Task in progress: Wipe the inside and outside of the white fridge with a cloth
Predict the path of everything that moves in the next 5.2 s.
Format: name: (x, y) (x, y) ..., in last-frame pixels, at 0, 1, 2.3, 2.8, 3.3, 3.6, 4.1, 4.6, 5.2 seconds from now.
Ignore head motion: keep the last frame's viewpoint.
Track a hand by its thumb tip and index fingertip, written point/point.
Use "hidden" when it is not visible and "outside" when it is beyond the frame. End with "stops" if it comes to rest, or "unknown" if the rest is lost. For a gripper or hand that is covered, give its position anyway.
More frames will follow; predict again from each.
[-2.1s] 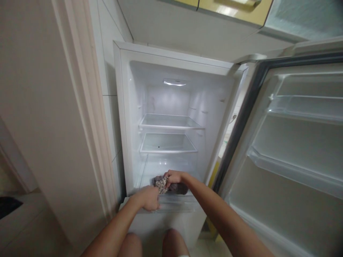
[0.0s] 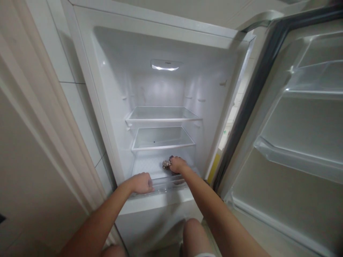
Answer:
brown patterned cloth: (171, 166) (170, 175) hidden (162, 178) (172, 176) (178, 175) (176, 164) (176, 165) (170, 167)
left hand: (152, 191)/(146, 193) (151, 191)/(151, 186) (154, 186)/(153, 165) (154, 189)/(154, 159) (153, 191)/(153, 166) (152, 192)/(150, 189) (152, 188)/(150, 184) (152, 184)/(151, 181) (156, 182)/(152, 181)
right hand: (171, 167)/(171, 162) (170, 177)/(168, 175) unknown

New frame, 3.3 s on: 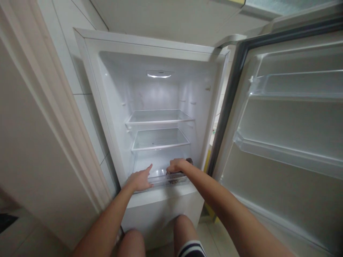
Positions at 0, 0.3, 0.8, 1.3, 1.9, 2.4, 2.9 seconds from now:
brown patterned cloth: (169, 173) (175, 172) (173, 162) (173, 163) (167, 165) (162, 164) (158, 164)
left hand: (152, 187)/(152, 165) (151, 187)/(150, 185) (151, 185)/(149, 181) (151, 181)/(150, 178) (155, 179)/(151, 178) stops

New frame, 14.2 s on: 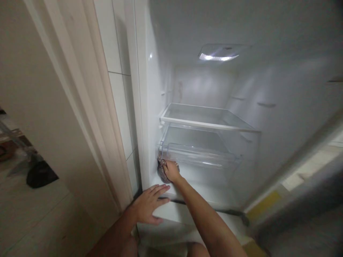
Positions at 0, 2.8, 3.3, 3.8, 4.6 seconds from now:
brown patterned cloth: (163, 171) hidden (210, 177) (203, 178) (191, 181)
left hand: (159, 221)/(169, 200) (160, 221)/(168, 201) (161, 221)/(168, 201) (161, 221)/(169, 201) (161, 218)/(172, 212)

